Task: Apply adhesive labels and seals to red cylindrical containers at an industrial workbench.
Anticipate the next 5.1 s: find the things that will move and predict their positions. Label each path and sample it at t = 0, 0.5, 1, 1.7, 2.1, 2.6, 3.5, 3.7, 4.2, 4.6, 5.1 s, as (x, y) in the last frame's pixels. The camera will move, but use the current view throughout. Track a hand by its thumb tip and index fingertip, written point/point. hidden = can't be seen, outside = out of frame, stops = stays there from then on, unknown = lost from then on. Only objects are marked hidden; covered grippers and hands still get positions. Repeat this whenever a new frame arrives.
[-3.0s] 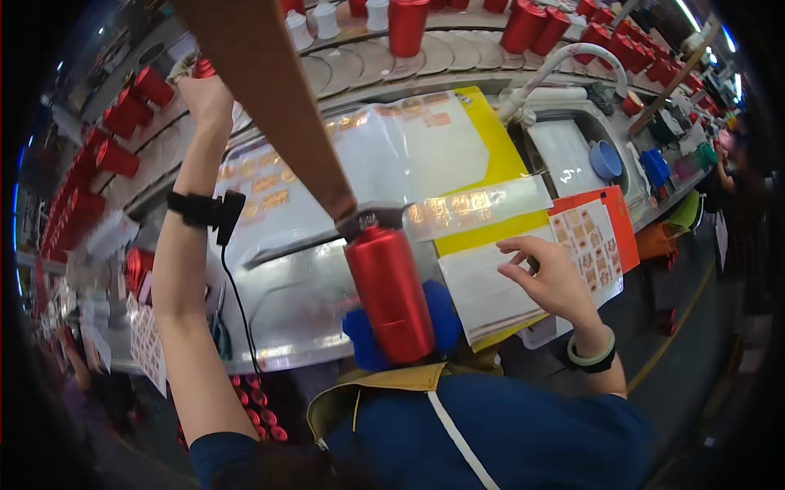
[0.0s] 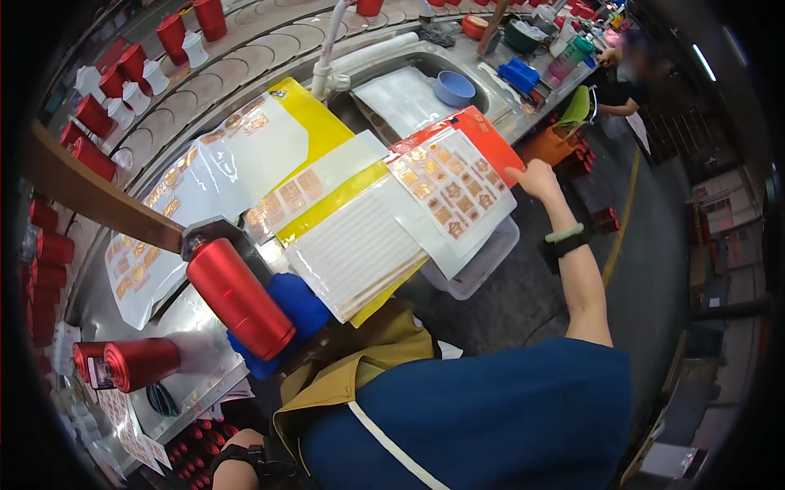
sheet of gold patterned decals: (451, 187) (450, 189) (472, 137) (458, 173) (447, 187) (433, 199) (504, 125) (514, 124) (535, 87) (529, 125) (544, 144)
white sheet of thin decal strips: (357, 252) (357, 252) (357, 252) (383, 218) (369, 226) (360, 230) (362, 228) (372, 229) (375, 245) (365, 228) (374, 229)
right hand: (503, 173)/(519, 179) (497, 173)/(496, 164) (525, 128)/(520, 120) (494, 169)/(497, 162) (472, 213)/(483, 203) (467, 233)/(467, 225) (546, 115)/(537, 101) (561, 114)/(551, 97) (597, 89)/(585, 82) (568, 101)/(560, 89) (590, 122)/(578, 109)

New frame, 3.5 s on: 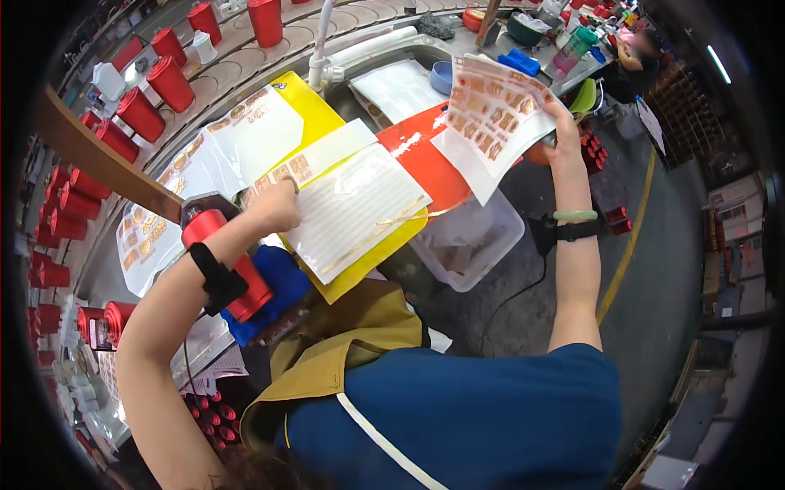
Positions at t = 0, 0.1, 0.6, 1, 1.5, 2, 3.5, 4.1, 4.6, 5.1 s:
sheet of gold patterned decals: (497, 113) (504, 109) (515, 68) (519, 110) (533, 127) (534, 130) (495, 107) (450, 137) stops
translucent white backing paper: hidden hidden hidden hidden hidden hidden (445, 158) (442, 257) (510, 238) (424, 260)
left hand: (291, 218)/(288, 195) (315, 204)/(313, 171) (394, 186)/(401, 183) (313, 274)/(315, 218) (333, 230)/(329, 202) (333, 236)/(337, 200) (411, 148)/(403, 136) (431, 237)/(435, 225) (424, 320)/(415, 257) (288, 317)/(206, 272)
right hand: (542, 103)/(533, 90) (554, 100)/(545, 84) (585, 70)/(574, 65) (561, 87)/(554, 76) (581, 105)/(571, 94) (587, 112)/(578, 103) (526, 111)/(523, 104) (457, 244)/(440, 217) (524, 223)/(534, 222) (400, 170)/(402, 155)

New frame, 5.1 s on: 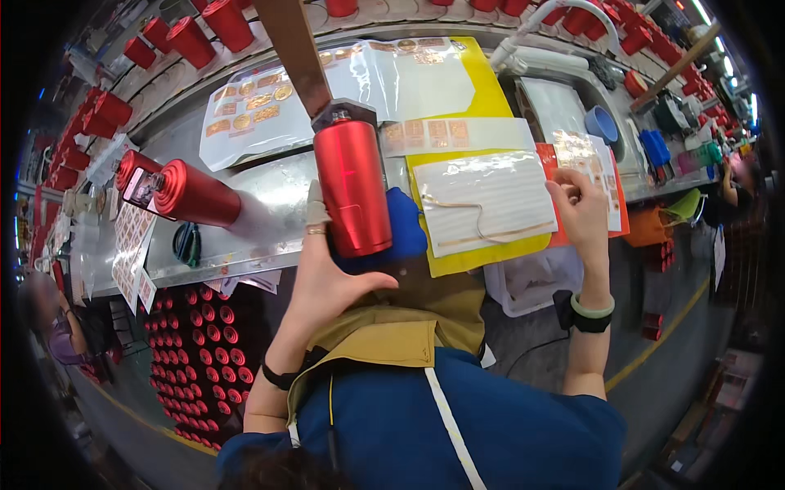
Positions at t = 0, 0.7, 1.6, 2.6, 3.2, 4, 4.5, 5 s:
thin gold decal strip: (478, 217) (478, 217) (434, 198) (379, 256) (367, 251) (371, 260) (371, 253) (372, 252)
left hand: (393, 272)/(320, 183) (386, 251)/(329, 175) (381, 247)/(329, 183) (365, 253)/(328, 204) (365, 255)/(328, 206) (341, 248)/(326, 206) (362, 256)/(326, 207) (365, 254)/(325, 207)
right hand: (550, 187)/(555, 174) (480, 135)/(485, 127) (435, 202)/(442, 195) (391, 259)/(387, 254) (374, 251)/(384, 256) (383, 261)/(392, 260) (383, 247)/(390, 250) (381, 246)/(392, 250)

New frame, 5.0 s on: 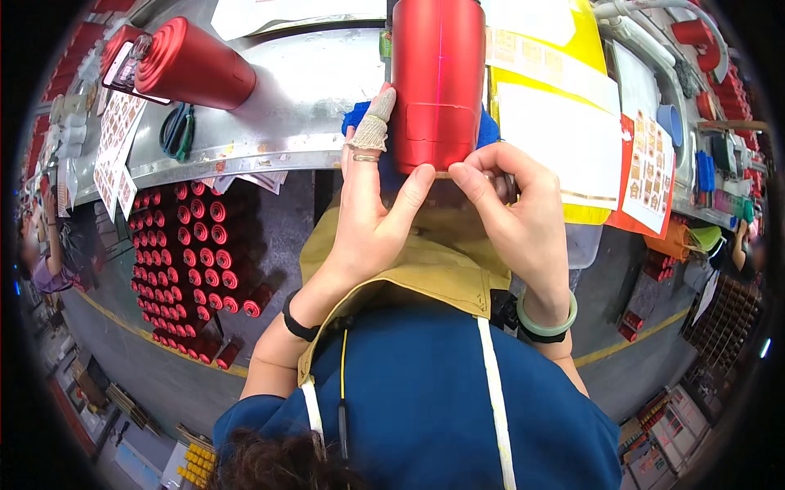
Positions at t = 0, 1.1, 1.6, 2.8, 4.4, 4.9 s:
left hand: (427, 173)/(387, 98) (429, 191)/(417, 161) (423, 170)/(430, 155) (406, 167)/(394, 150) (414, 166)/(387, 100) (422, 169)/(390, 101)
right hand: (456, 168)/(466, 177) (460, 170)/(469, 179) (464, 170)/(471, 176) (473, 186)/(482, 188) (484, 176)/(479, 183) (486, 178)/(483, 182)

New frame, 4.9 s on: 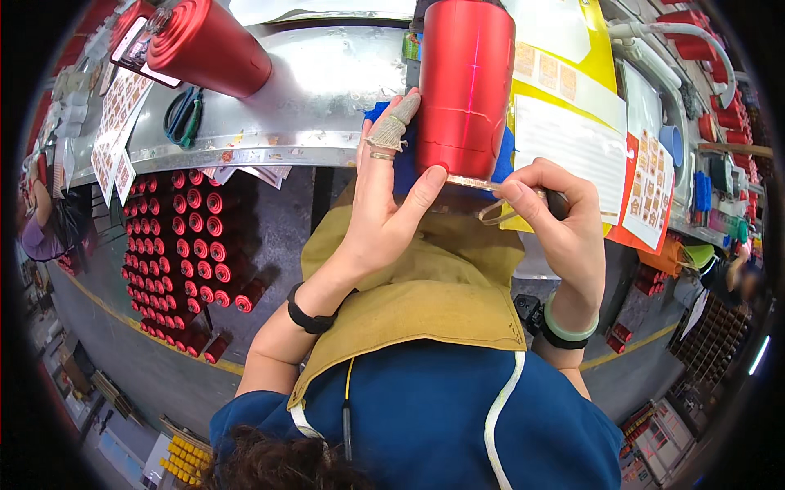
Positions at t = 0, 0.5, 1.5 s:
left hand: (441, 174)/(413, 103) (433, 171)/(410, 105) (436, 174)/(442, 161)

